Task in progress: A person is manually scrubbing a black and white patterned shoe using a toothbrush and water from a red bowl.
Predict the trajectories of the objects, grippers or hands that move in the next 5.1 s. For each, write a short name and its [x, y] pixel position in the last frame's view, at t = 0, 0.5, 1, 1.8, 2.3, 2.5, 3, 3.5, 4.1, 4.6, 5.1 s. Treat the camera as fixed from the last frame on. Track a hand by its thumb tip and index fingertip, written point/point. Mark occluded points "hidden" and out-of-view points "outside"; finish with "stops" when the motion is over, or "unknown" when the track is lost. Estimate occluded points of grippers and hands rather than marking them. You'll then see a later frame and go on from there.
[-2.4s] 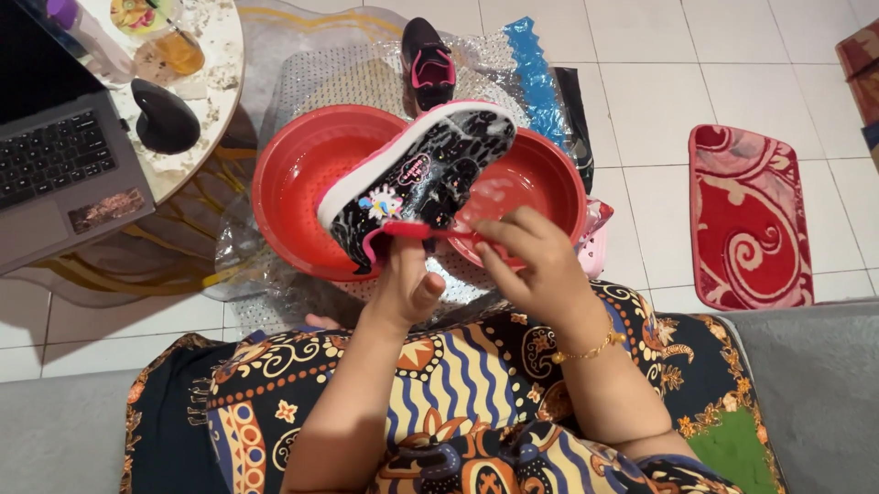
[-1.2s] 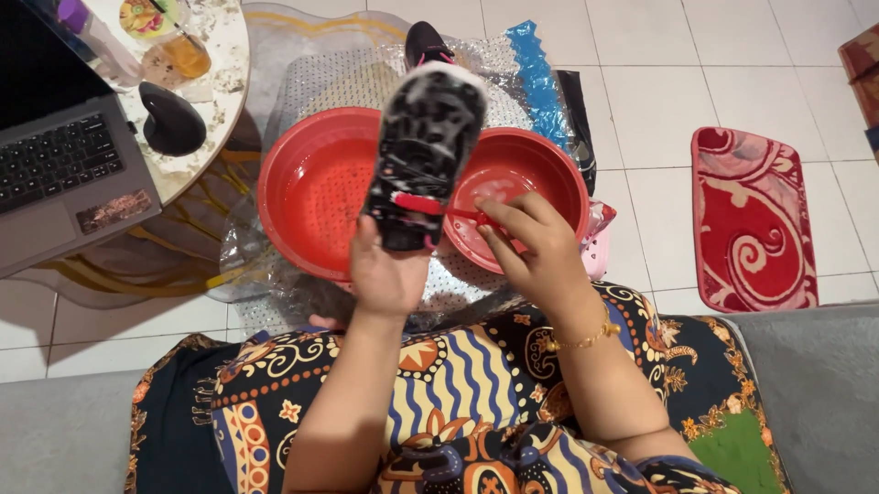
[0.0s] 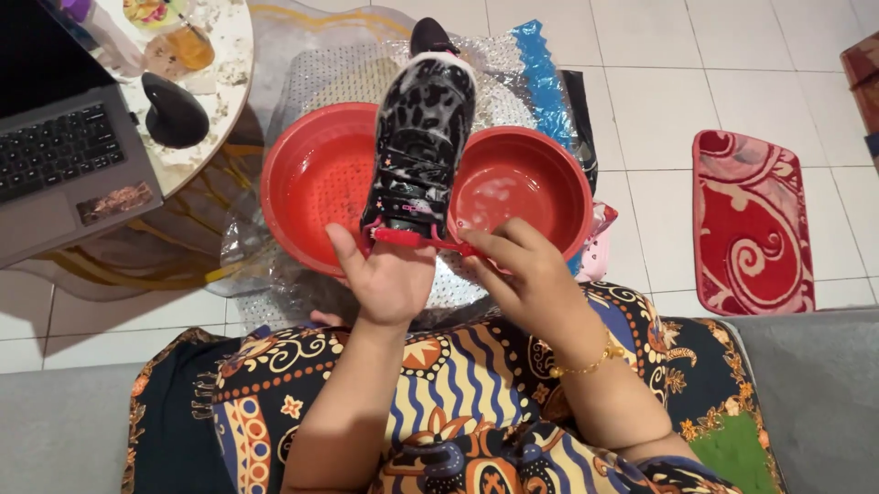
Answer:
black patterned shoe with pink sole: [419, 148] [396, 146] [419, 156] [423, 155] [395, 153] [383, 155] [409, 168] [426, 174] [448, 179] [447, 173] [443, 171]
red toothbrush: [437, 243] [479, 224] [467, 228] [457, 242] [458, 243] [471, 245] [496, 198] [498, 231] [508, 202] [511, 184] [512, 193]
left hand: [338, 230]/[399, 175] [298, 212]/[362, 160] [370, 191]/[398, 169] [363, 194]/[392, 168] [317, 195]/[370, 164] [302, 195]/[349, 163] [318, 202]/[382, 163] [324, 185]/[397, 160] [340, 183]/[420, 162] [347, 183]/[430, 158] [345, 191]/[432, 186]
right hand: [469, 257]/[460, 238] [507, 239]/[501, 222] [496, 242]/[489, 223] [487, 253]/[478, 236] [475, 249]/[471, 231] [496, 252]/[488, 236] [503, 215]/[504, 193] [512, 246]/[507, 227] [530, 225]/[525, 205] [528, 211]/[528, 191] [533, 218]/[533, 200]

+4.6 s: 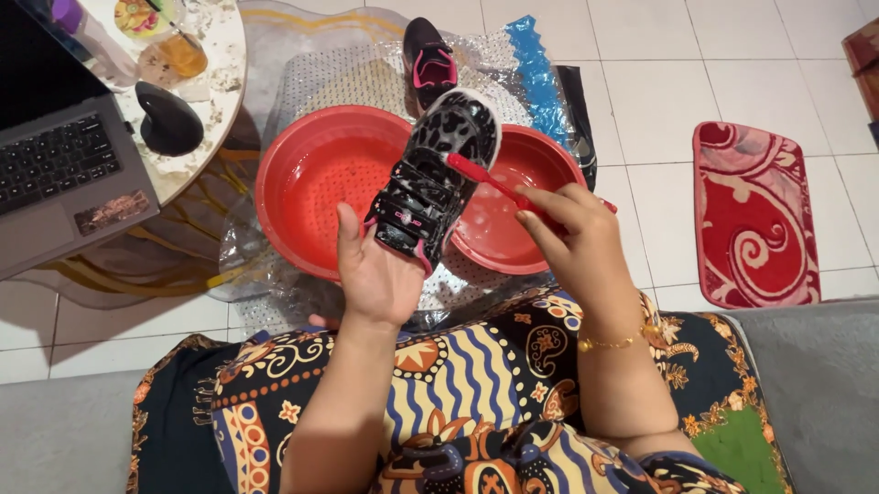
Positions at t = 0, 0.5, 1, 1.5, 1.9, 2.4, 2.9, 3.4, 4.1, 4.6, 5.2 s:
black patterned shoe with pink sole: [435, 178] [430, 178] [434, 183] [426, 187] [389, 165] [389, 168] [427, 172] [437, 176] [374, 164] [390, 172] [403, 164]
red toothbrush: [501, 187] [503, 196] [496, 202] [507, 207] [525, 188] [536, 179] [497, 181] [492, 181] [473, 202] [505, 184] [505, 192]
left hand: [334, 192]/[418, 164] [332, 201]/[420, 193] [363, 227]/[433, 206] [358, 224]/[423, 192] [298, 188]/[367, 152] [297, 189]/[360, 156] [343, 193]/[401, 164] [348, 197]/[416, 169] [276, 204]/[343, 159] [300, 204]/[367, 167] [409, 219]/[427, 200]
right hand: [519, 213]/[518, 194] [525, 221]/[524, 202] [519, 229]/[517, 209] [530, 233]/[527, 214] [534, 210]/[534, 196] [549, 201]/[547, 178] [513, 203]/[509, 182] [508, 202]/[506, 182] [479, 217]/[481, 199] [483, 242]/[477, 174] [476, 229]/[496, 173]

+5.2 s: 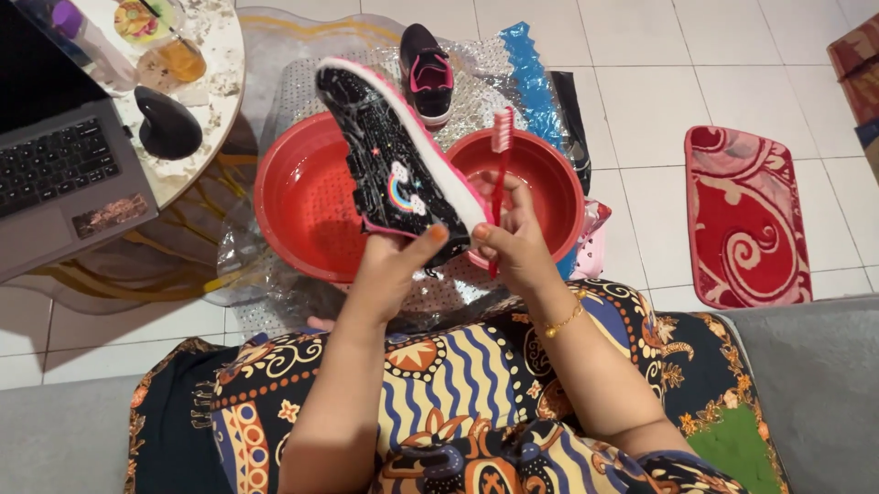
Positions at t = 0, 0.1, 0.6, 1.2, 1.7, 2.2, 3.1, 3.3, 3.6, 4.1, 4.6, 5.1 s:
black patterned shoe with pink sole: [398, 162] [397, 174] [331, 174] [347, 171] [359, 171] [362, 175] [376, 181] [379, 184] [385, 187] [388, 191] [395, 190] [397, 190]
red toothbrush: [499, 189] [496, 186] [469, 201] [486, 207] [515, 187] [465, 218] [476, 230] [492, 208] [487, 212] [485, 200] [485, 208] [460, 239]
left hand: [404, 215]/[422, 198] [417, 214]/[428, 198] [375, 220]/[407, 233] [361, 205]/[388, 212] [405, 227]/[392, 242] [398, 233]/[390, 241] [378, 236]/[372, 246] [374, 231]/[368, 240] [356, 222]/[383, 187] [342, 217]/[377, 171] stops
right hand: [470, 226]/[490, 171] [468, 227]/[491, 167] [479, 224]/[479, 200] [490, 222]/[490, 211] [531, 214]/[524, 196] [484, 236]/[482, 221] [507, 241]/[499, 227] [511, 222]/[504, 209] [501, 227]/[497, 213] [501, 218]/[496, 203] [496, 224]/[493, 211] [473, 240]/[470, 229]

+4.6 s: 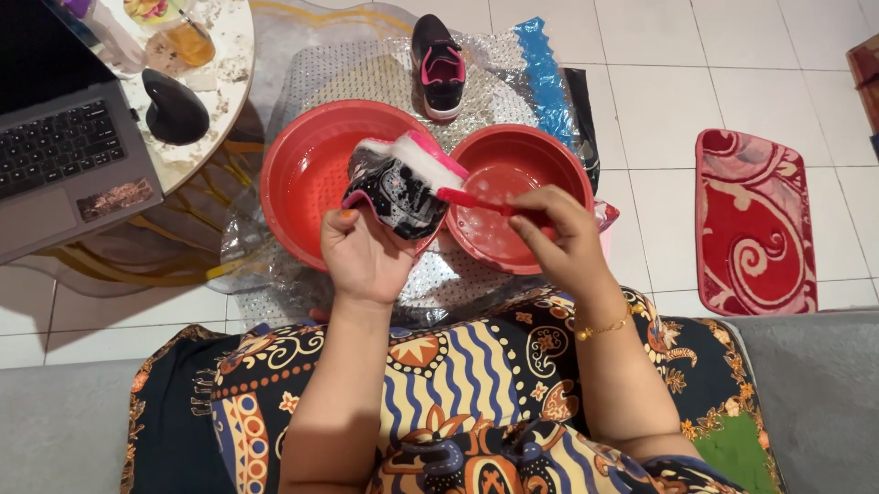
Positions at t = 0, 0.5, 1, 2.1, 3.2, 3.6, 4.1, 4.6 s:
black patterned shoe with pink sole: [404, 185] [406, 185] [394, 172] [449, 198] stops
red toothbrush: [494, 206] [468, 237] [470, 230] [532, 201] [491, 241] [502, 213] [517, 240] [525, 231]
left hand: [349, 213]/[386, 166] [345, 211]/[382, 168] [390, 225]/[404, 203] [424, 227]/[439, 229] [395, 232]/[413, 229] [398, 229]/[417, 245] [398, 238]/[420, 235] [398, 226]/[413, 251]
right hand: [505, 223]/[502, 209] [481, 239]/[479, 227] [506, 251]/[496, 230] [559, 214]/[550, 200] [521, 247]/[509, 235] [531, 229]/[520, 217] [548, 244]/[538, 233] [548, 237]/[540, 224]

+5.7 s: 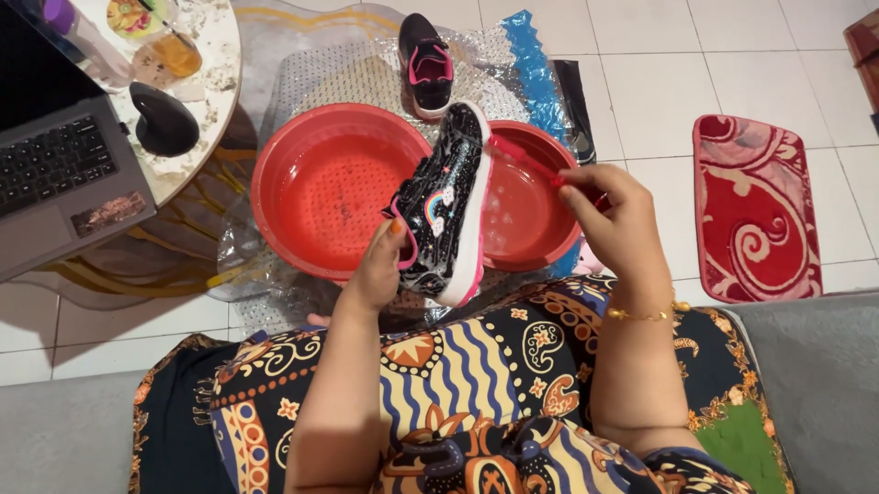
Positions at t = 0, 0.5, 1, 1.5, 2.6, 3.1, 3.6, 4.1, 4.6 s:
black patterned shoe with pink sole: [445, 203] [438, 199] [437, 198] [425, 190] [406, 188] [398, 186] [380, 185] [373, 183] [369, 176]
red toothbrush: [540, 167] [513, 242] [511, 235] [514, 222] [487, 222] [440, 220] [451, 209] [437, 213] [433, 225]
left hand: [398, 219]/[393, 259] [395, 213]/[389, 249] [381, 213]/[391, 241] [382, 228]/[409, 217] [396, 197]/[400, 179] [350, 198]/[366, 177] [334, 198]/[350, 174] [337, 211]/[351, 175] [323, 198]/[351, 168]
right hand: [563, 189]/[561, 176] [541, 247]/[533, 237] [541, 242]/[531, 234] [542, 230]/[534, 221] [520, 231]/[512, 215] [451, 234]/[446, 220] [462, 218]/[461, 204] [441, 228]/[437, 212] [439, 237]/[438, 221]

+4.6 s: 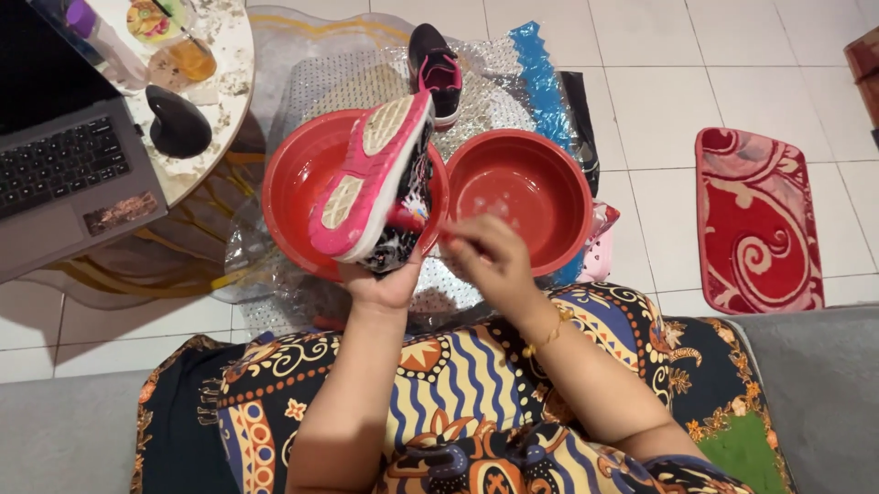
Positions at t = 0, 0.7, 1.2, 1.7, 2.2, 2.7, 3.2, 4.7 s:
black patterned shoe with pink sole: [378, 181] [380, 178] [383, 180] [389, 181] [420, 169] [454, 186] [469, 199] [469, 195]
red toothbrush: [439, 231] [440, 226] [466, 178] [462, 215] [505, 247] [535, 200] [570, 161] [564, 191]
left hand: [333, 201]/[361, 173] [311, 232]/[334, 215] [330, 203]/[361, 187] [341, 190]/[376, 180] [436, 230]/[435, 200] [455, 260]/[455, 226] [447, 288]/[451, 276] [453, 281]/[449, 273]
right hand: [445, 243]/[444, 227] [454, 237]/[448, 219] [477, 208]/[473, 191] [465, 230]/[460, 213] [538, 251]/[529, 239] [562, 213]/[553, 194] [586, 182]/[581, 164] [577, 206]/[572, 184]

